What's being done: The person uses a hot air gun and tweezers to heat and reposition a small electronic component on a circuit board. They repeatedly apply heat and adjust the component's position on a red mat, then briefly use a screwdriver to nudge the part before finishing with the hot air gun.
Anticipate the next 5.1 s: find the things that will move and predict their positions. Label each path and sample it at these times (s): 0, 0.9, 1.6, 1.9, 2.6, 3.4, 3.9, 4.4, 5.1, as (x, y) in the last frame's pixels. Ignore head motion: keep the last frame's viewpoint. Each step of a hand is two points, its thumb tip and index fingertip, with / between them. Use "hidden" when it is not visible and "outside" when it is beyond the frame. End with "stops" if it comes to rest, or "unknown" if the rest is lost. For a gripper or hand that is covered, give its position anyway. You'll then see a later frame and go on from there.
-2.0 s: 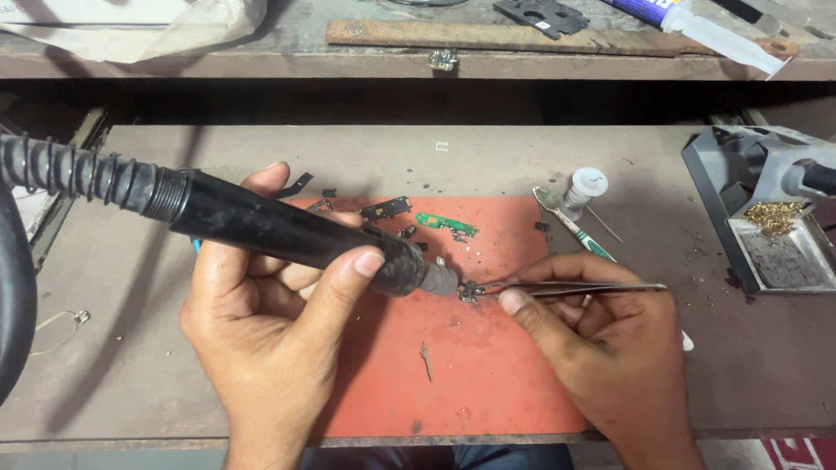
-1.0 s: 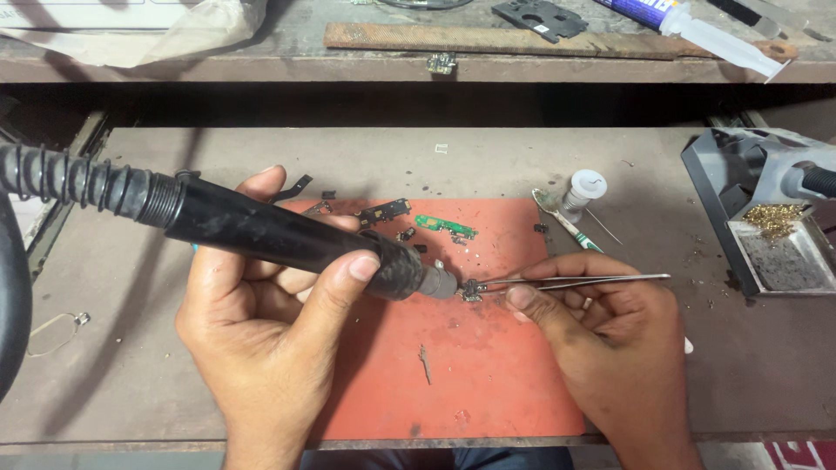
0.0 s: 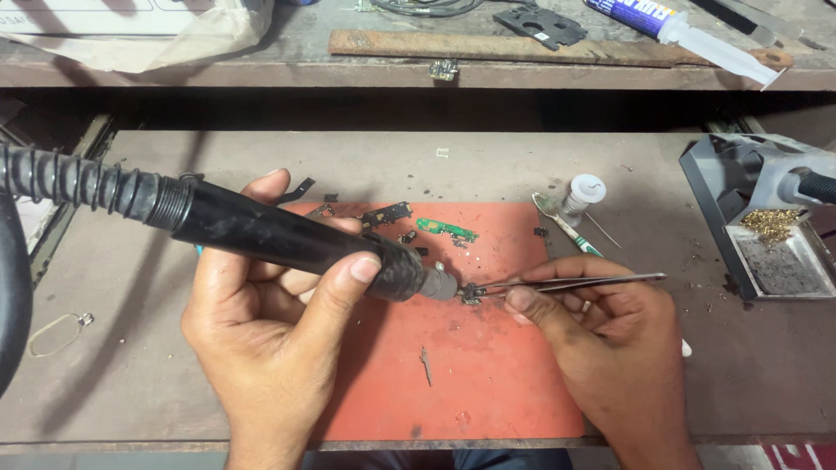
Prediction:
right hand: (518, 296)/(521, 283) (516, 297)/(519, 282) (517, 293)/(522, 284) (520, 297)/(527, 276) (519, 300)/(524, 277) (516, 296)/(520, 278) (515, 299)/(515, 285) (516, 299)/(520, 280) (530, 282)/(540, 272)

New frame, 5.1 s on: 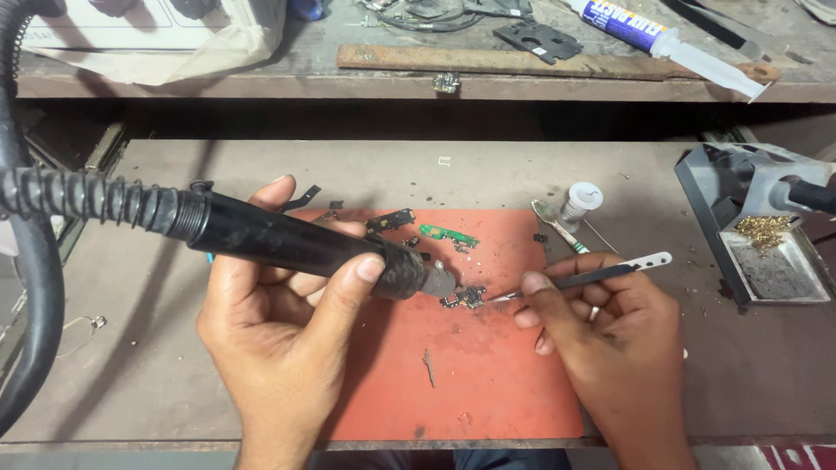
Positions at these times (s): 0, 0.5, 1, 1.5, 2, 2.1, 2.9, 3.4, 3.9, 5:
black hot air gun: (303, 245) (301, 246) (284, 247) (287, 247) (297, 247) (298, 248) (304, 250) (307, 250) (304, 251) (303, 259)
left hand: (368, 258)/(286, 186) (364, 258)/(282, 184) (348, 253)/(258, 182) (352, 259)/(266, 184) (360, 259)/(278, 185) (362, 259)/(279, 183) (367, 265)/(288, 187) (371, 264)/(292, 184) (364, 266)/(287, 191) (368, 275)/(293, 204)

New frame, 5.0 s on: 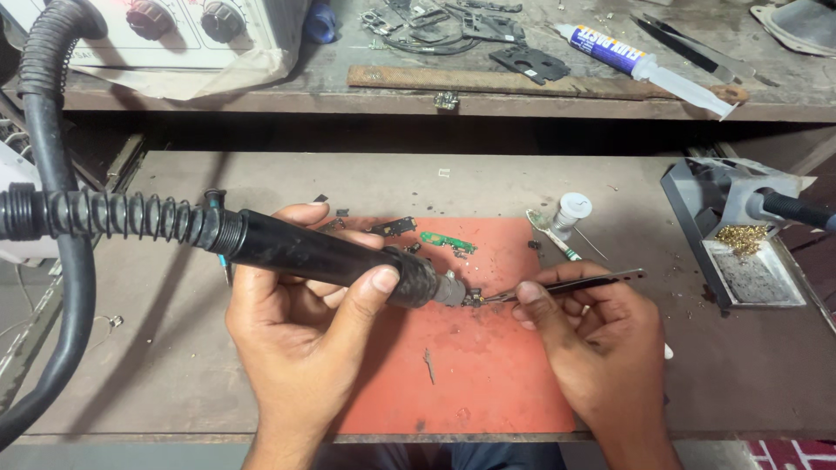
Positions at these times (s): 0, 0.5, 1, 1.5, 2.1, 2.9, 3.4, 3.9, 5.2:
black hot air gun: (327, 258) (292, 259) (280, 264) (190, 200) outside outside outside outside outside
metal tweezers: (564, 286) (583, 282) (592, 277) (546, 212) (431, 77) (486, 124) (504, 131) (530, 110) (582, 163)
left hand: (383, 274)/(318, 211) (342, 267)/(276, 227) (316, 281)/(268, 236) (221, 233)/(129, 222) outside outside outside outside outside
right hand: (527, 294)/(530, 282) (539, 286)/(544, 275) (545, 281)/(551, 258) (497, 211)/(511, 191) (403, 69)/(399, 47) (467, 116)/(462, 99) (491, 127)/(484, 105) (523, 104)/(510, 81) (582, 161)/(569, 135)

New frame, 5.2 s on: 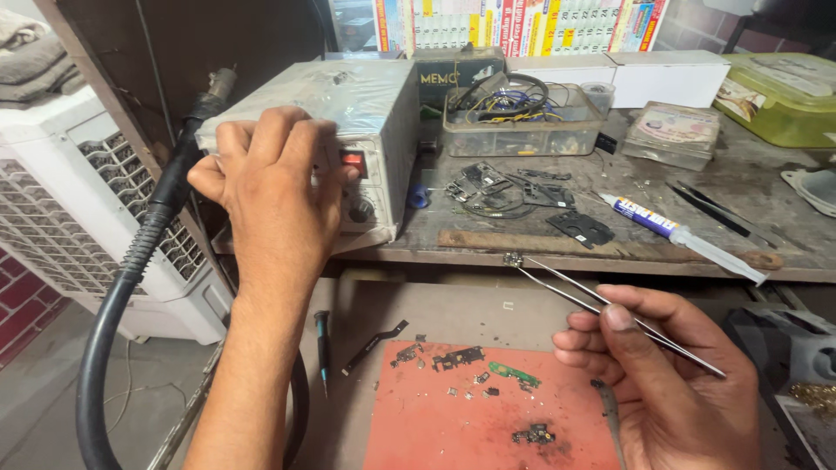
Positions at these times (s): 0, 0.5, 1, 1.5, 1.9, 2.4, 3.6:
metal tweezers: (622, 320) (499, 245) (507, 230) (591, 309) (663, 364) (692, 371) (824, 340)
left hand: (346, 167)/(330, 132) (399, 203)/(391, 186) (478, 219)/(490, 208) (581, 322)/(592, 321) (650, 378)/(668, 347) (679, 394)/(697, 362) (828, 355)/(835, 336)
right hand: (621, 319)/(609, 294) (506, 260)/(498, 239) (518, 255)/(516, 223) (684, 381)/(668, 351) outside outside outside

